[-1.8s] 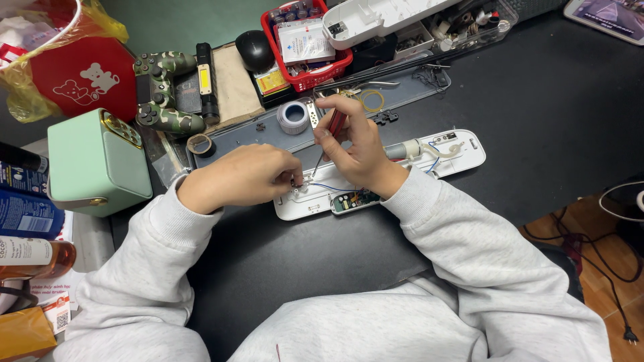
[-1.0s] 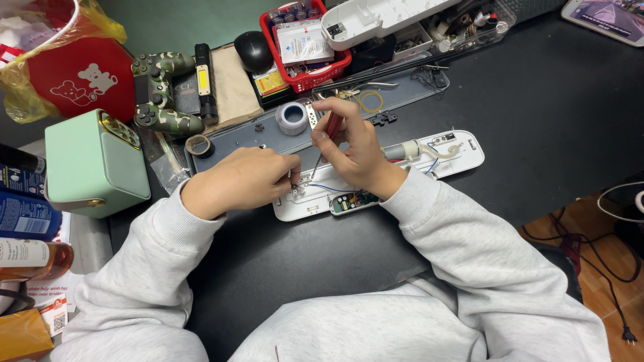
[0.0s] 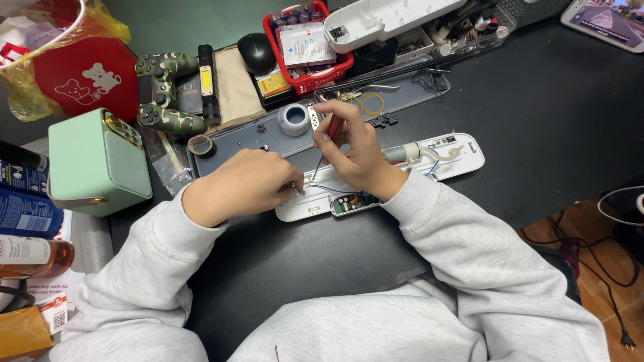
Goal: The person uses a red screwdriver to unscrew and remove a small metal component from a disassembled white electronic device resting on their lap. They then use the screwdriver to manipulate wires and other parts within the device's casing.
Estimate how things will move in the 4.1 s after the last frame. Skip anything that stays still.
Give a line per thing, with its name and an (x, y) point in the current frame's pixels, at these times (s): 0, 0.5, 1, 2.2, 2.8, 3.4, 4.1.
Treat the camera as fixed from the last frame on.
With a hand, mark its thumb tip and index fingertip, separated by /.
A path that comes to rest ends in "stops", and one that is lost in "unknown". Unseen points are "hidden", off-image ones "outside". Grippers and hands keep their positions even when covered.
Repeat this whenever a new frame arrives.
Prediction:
left hand: (288, 190)/(295, 185) (287, 192)/(290, 185) (283, 188)/(284, 182) (283, 181)/(281, 176) (282, 179)/(282, 175) (284, 181)/(279, 178) (278, 163)/(275, 156)
right hand: (320, 134)/(319, 108) (318, 135)/(318, 109) (317, 139)/(315, 114) (327, 130)/(331, 104) (327, 129)/(330, 104) (326, 129)/(331, 103) (295, 163)/(291, 148)

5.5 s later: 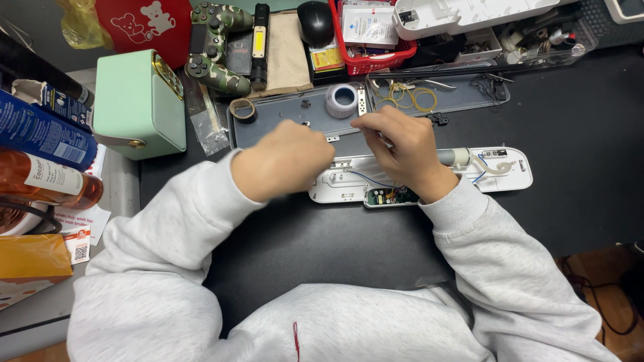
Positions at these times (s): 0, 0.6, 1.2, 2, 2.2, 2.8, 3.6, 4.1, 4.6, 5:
red screwdriver: (382, 139) (385, 137) (386, 137) (389, 140) (388, 139) (389, 139) (390, 140) (425, 115) (471, 81) (416, 109)
open white electronic device with wires and circuit board: (421, 176) (421, 176) (421, 176) (421, 176) (421, 176) (421, 176) (421, 176) (423, 176) (344, 181) (314, 179)
left hand: (305, 171)/(310, 168) (314, 186)/(317, 182) (315, 190)/(316, 189) (326, 132)/(324, 128) (330, 141)/(327, 138) (320, 141)/(321, 138) (330, 141)/(329, 135) (385, 188)/(381, 149) (320, 213)/(345, 129) (353, 170)/(356, 163)
right hand: (365, 121)/(355, 125) (366, 121)/(356, 124) (367, 120)/(356, 122) (369, 121)/(358, 124) (370, 121)/(358, 123) (370, 122)/(359, 123) (371, 120)/(359, 122) (450, 94)/(438, 73) (485, 63)/(485, 55) (422, 101)/(417, 87)

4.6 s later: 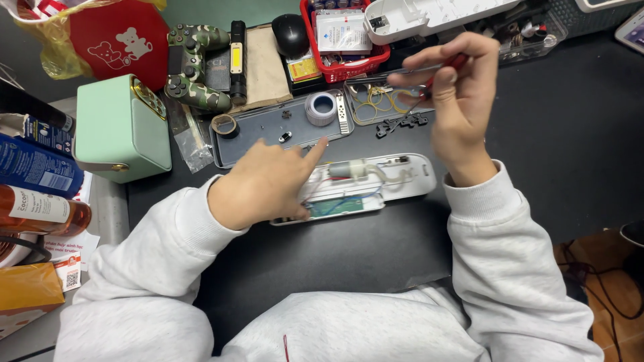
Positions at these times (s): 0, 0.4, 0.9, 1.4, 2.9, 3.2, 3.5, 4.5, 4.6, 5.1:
red screwdriver: (435, 82) (389, 112) (373, 118) (374, 121) (357, 132) (364, 135) (358, 129) (369, 126) stops
open white electronic device with wires and circuit board: (330, 187) (299, 187) (281, 192) (279, 191) (274, 186) stops
left hand: (308, 221)/(327, 137) (337, 176)/(340, 169) (351, 166)/(353, 161) (348, 162)/(350, 158) (346, 162)/(348, 158) (347, 163)/(350, 156) (344, 163)/(346, 159) (341, 160)/(344, 155) stops
right hand: (445, 65)/(447, 56) (392, 105)/(388, 91) (362, 123)/(371, 80) (362, 122)/(375, 85) (366, 129)/(353, 108) (362, 147)/(364, 112) (355, 131)/(356, 93) (369, 130)/(383, 93) (370, 130)/(382, 91) (384, 120)/(388, 89)

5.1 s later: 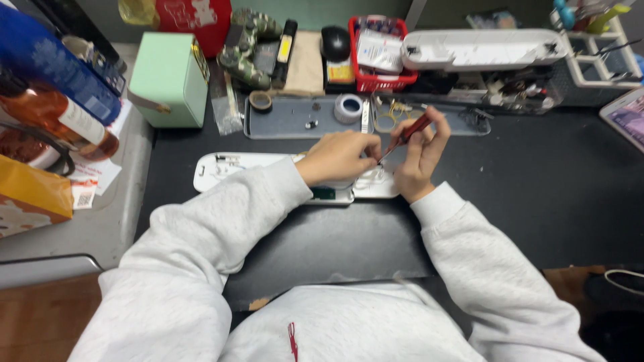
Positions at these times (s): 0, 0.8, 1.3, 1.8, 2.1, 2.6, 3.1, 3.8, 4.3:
right hand: (422, 135)/(433, 107) (402, 123)/(416, 117) (403, 132)/(421, 112) (411, 129)/(426, 104) (421, 135)/(428, 108) (400, 131)/(418, 106) (411, 133)/(428, 103) (401, 131)/(418, 108) (405, 132)/(427, 101)

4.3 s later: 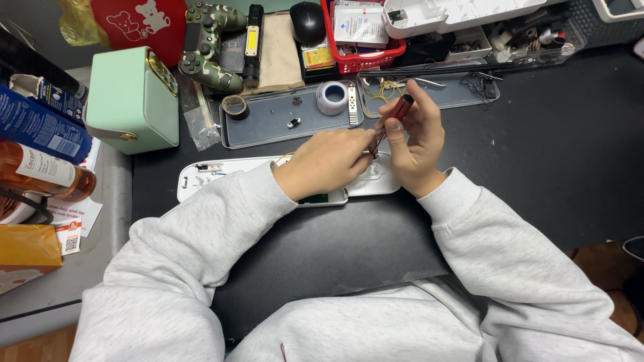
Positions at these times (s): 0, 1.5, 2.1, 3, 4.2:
right hand: (392, 121)/(412, 83) (396, 121)/(410, 85) (383, 124)/(404, 97) (385, 126)/(403, 97) (407, 126)/(406, 98)

